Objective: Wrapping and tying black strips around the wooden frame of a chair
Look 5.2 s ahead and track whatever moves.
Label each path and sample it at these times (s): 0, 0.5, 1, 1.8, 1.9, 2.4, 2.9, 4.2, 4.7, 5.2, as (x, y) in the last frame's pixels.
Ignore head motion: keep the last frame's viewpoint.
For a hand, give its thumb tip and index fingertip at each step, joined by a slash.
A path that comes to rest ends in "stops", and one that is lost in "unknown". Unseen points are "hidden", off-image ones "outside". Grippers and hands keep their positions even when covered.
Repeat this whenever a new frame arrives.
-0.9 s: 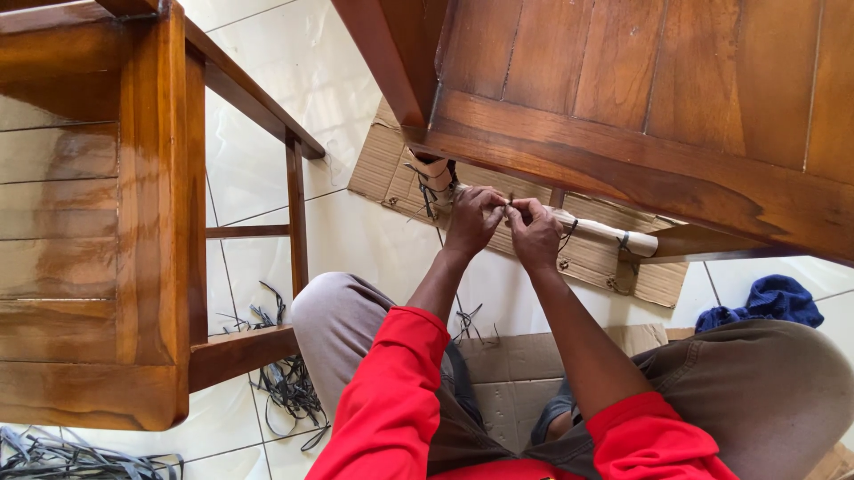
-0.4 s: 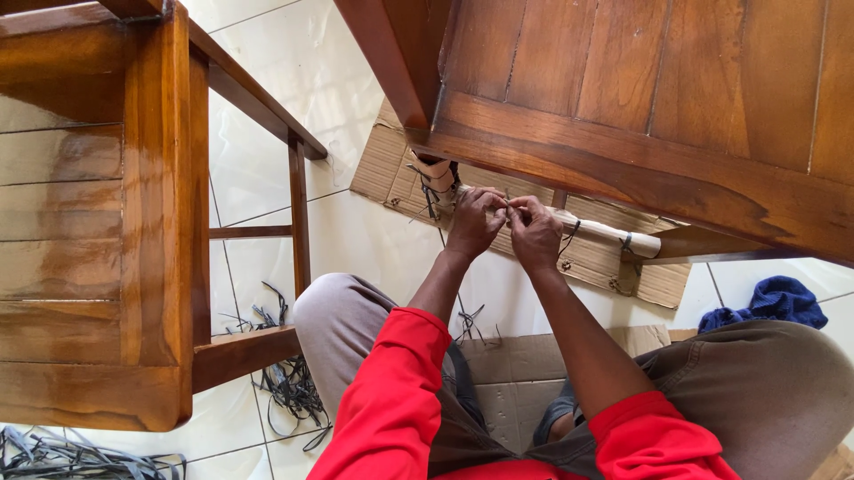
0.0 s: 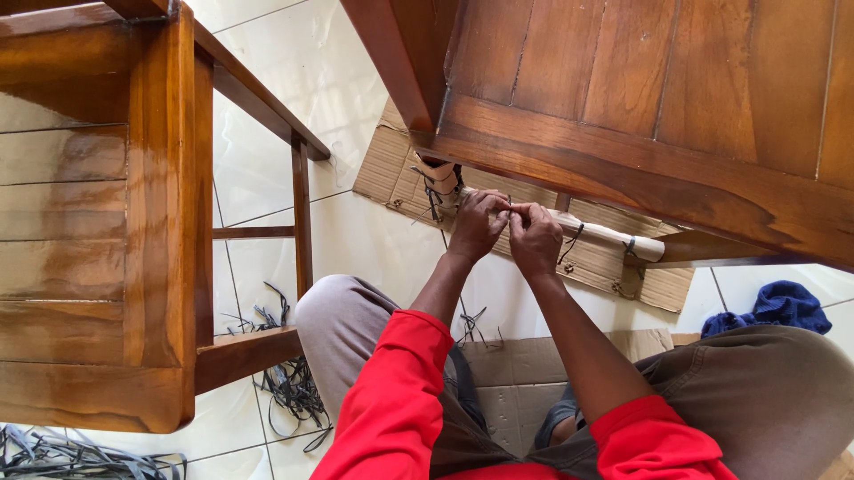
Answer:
left hand: (504, 213)/(508, 208) (506, 210)/(508, 207) (506, 209)/(507, 206) (506, 211)/(507, 209) (506, 212)/(507, 210) (505, 212)/(506, 209) (502, 213)/(504, 209) (544, 219)/(550, 214) (524, 291)/(522, 292) (574, 243)/(576, 237)
right hand: (514, 215)/(512, 211) (512, 215)/(511, 212) (511, 215)/(510, 209) (511, 215)/(509, 209) (511, 216)/(509, 210) (510, 216)/(511, 210) (516, 226)/(517, 226) (555, 265)/(557, 247) (455, 410)/(447, 380) (567, 340)/(576, 306)

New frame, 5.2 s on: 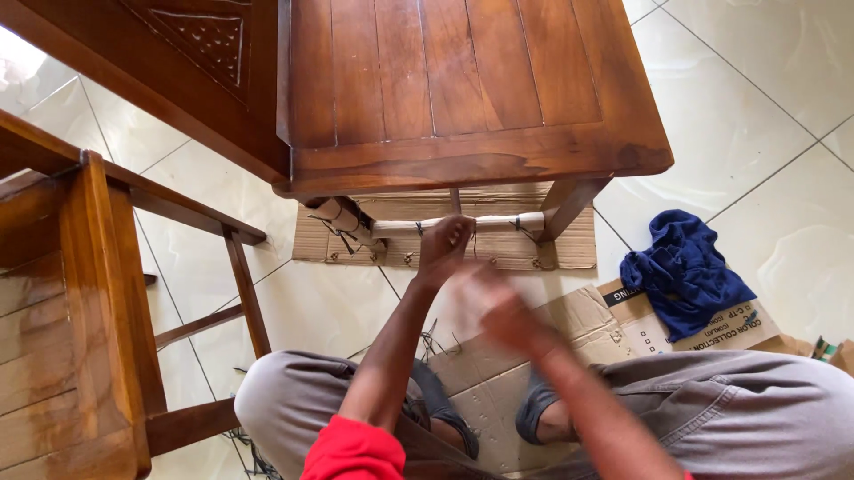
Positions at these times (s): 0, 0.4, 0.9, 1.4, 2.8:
wooden chair with partly wrapped frame: (451, 93) (451, 93) (440, 69) (435, 61) (407, 68)
black tying strip: (419, 228) (405, 213) (386, 193) (365, 170) (351, 174)
flat corrugated cardboard sheet: (434, 207) (434, 207) (469, 189) (525, 175) (493, 193)
left hand: (469, 231)/(470, 226) (428, 201)/(402, 173) (423, 148)/(383, 147) (335, 103)/(323, 94) (456, 188)/(432, 156)
right hand: (475, 310)/(467, 278) (669, 122)/(646, 91) (600, 125)/(606, 95) (472, 176)/(509, 143) (546, 41)/(536, 53)

